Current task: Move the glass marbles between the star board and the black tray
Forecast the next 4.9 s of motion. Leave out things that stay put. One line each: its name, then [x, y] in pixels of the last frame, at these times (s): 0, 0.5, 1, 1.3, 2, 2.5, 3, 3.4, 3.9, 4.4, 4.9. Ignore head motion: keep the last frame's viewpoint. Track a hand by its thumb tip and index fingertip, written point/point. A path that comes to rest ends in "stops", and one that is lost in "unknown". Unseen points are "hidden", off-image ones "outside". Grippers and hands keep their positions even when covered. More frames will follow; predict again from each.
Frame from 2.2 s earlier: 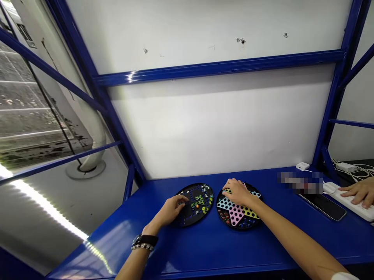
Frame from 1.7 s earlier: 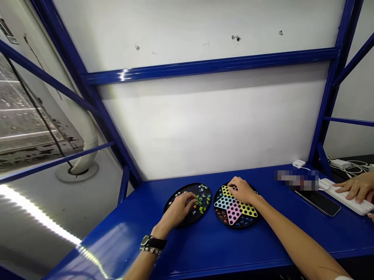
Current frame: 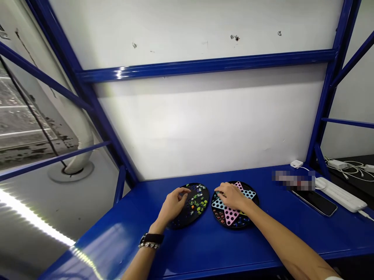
handful of yellow-green glass marbles: [200, 207] [200, 207] [200, 207] [201, 207] [202, 202] [197, 206] [200, 204] [202, 202] [197, 203] [218, 195] [239, 187]
left hand: [188, 193]/[190, 192] [194, 204]/[199, 198] [199, 202]/[203, 200] [203, 209]/[205, 206] [206, 206]/[205, 211] [201, 196]/[201, 208] [207, 236]/[203, 242] [205, 205]/[204, 208] [201, 202]/[198, 207] [234, 186]/[235, 188] [206, 201]/[210, 199]
right hand: [220, 194]/[215, 194] [224, 191]/[221, 190] [224, 192]/[222, 191] [224, 193]/[222, 191] [224, 194]/[222, 194] [224, 194]/[223, 194] [221, 194]/[219, 191] [222, 193]/[221, 192] [221, 195]/[220, 195] [230, 176]/[233, 187] [237, 173]/[237, 179]

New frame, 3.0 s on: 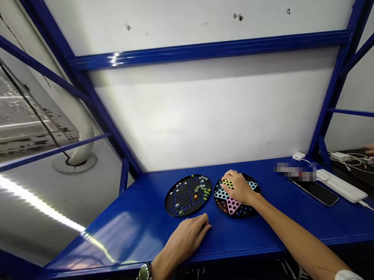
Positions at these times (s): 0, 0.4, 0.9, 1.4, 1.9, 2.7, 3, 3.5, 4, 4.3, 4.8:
handful of yellow-green glass marbles: [202, 195] [204, 193] [199, 194] [220, 186] [241, 179] [237, 185] [235, 187] [237, 180] [232, 189] hidden hidden
left hand: [209, 225]/[206, 230] [208, 196]/[206, 199] [203, 193]/[201, 198] [236, 178]/[237, 180] [208, 193]/[212, 190] [216, 183]/[217, 181] [234, 183]/[237, 182] [187, 206]/[189, 205] [227, 185]/[230, 186] [235, 185]/[239, 183] [198, 178]/[200, 176]
right hand: [223, 185]/[221, 183] [224, 185]/[223, 183] [223, 186]/[222, 186] [232, 168]/[235, 179] [239, 165]/[238, 171] [233, 170]/[230, 179] [229, 172]/[230, 182] [232, 172]/[236, 178] [225, 181]/[228, 186] [230, 172]/[235, 179] [232, 164]/[237, 170]

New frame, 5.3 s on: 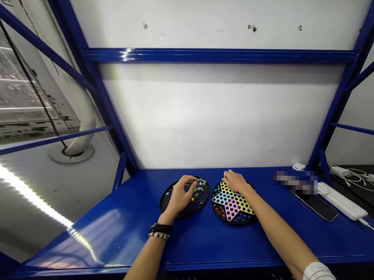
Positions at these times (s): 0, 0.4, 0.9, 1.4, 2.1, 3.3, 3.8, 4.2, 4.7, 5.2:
handful of green and clear glass marbles: [201, 185] [201, 185] [200, 185] [200, 181] [202, 182] [237, 185] [246, 180] [244, 180] [243, 180] [242, 184]
left hand: [197, 182]/[198, 182] [191, 180]/[192, 180] [199, 188]/[201, 187] [200, 180]/[200, 178] [203, 181]/[203, 181] [241, 180]/[244, 182] [207, 185]/[210, 179] [216, 177]/[217, 178] [221, 175]/[223, 172] [209, 176]/[209, 176]
right hand: [223, 179]/[226, 181] [226, 179]/[228, 182] [237, 181]/[237, 183] [237, 179]/[237, 182] [238, 174]/[240, 181] [237, 173]/[239, 179] [244, 167]/[244, 172] [242, 169]/[240, 173] [240, 169]/[240, 174] [237, 171]/[235, 178]

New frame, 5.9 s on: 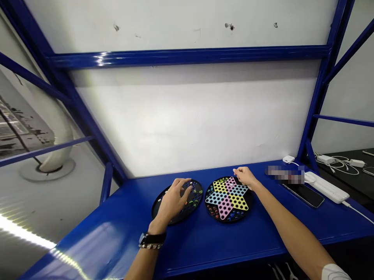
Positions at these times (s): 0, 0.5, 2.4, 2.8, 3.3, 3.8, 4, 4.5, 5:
left hand: [191, 185]/[192, 179] [171, 206]/[172, 206] [214, 175]/[217, 173] [191, 172]/[192, 172] [184, 172]/[186, 172] [183, 185]/[187, 178] [185, 185]/[189, 181] [206, 190]/[204, 192] [209, 187]/[206, 196]
right hand: [232, 169]/[236, 175] [222, 185]/[226, 193] unknown

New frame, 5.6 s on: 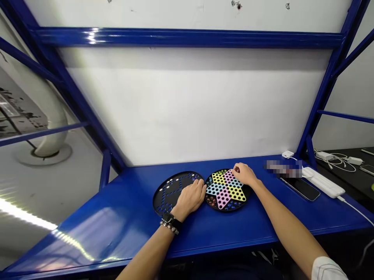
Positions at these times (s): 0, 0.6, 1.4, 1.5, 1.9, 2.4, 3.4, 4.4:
left hand: [206, 187]/[204, 188] [205, 186]/[201, 197] [188, 158]/[191, 172] unknown
right hand: [233, 170]/[235, 174] [232, 170]/[235, 174] [223, 161]/[218, 173] [223, 162]/[214, 175] [233, 168]/[232, 172] [241, 164]/[247, 177] [233, 179]/[243, 189] [254, 163]/[247, 174]

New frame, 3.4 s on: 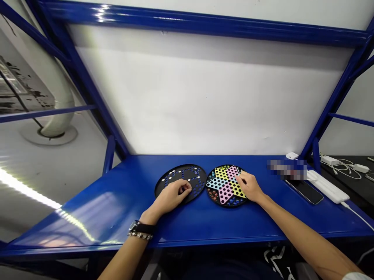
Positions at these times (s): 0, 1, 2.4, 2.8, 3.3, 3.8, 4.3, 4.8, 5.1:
round black tray with printed game-board back: [181, 185] [181, 185] [209, 205] [228, 187] stops
left hand: [191, 189]/[190, 192] [246, 187]/[247, 188] [180, 182]/[185, 193] [217, 164]/[212, 170] [217, 173]/[217, 166] [218, 175]/[218, 167] [215, 174]/[214, 172] stops
right hand: [236, 176]/[245, 186] [259, 161]/[250, 172] [258, 165]/[249, 172] [245, 172]/[246, 169] [243, 170]/[241, 170] [228, 174]/[229, 167] [228, 176]/[228, 168] [229, 174]/[232, 168] [234, 171]/[240, 172]

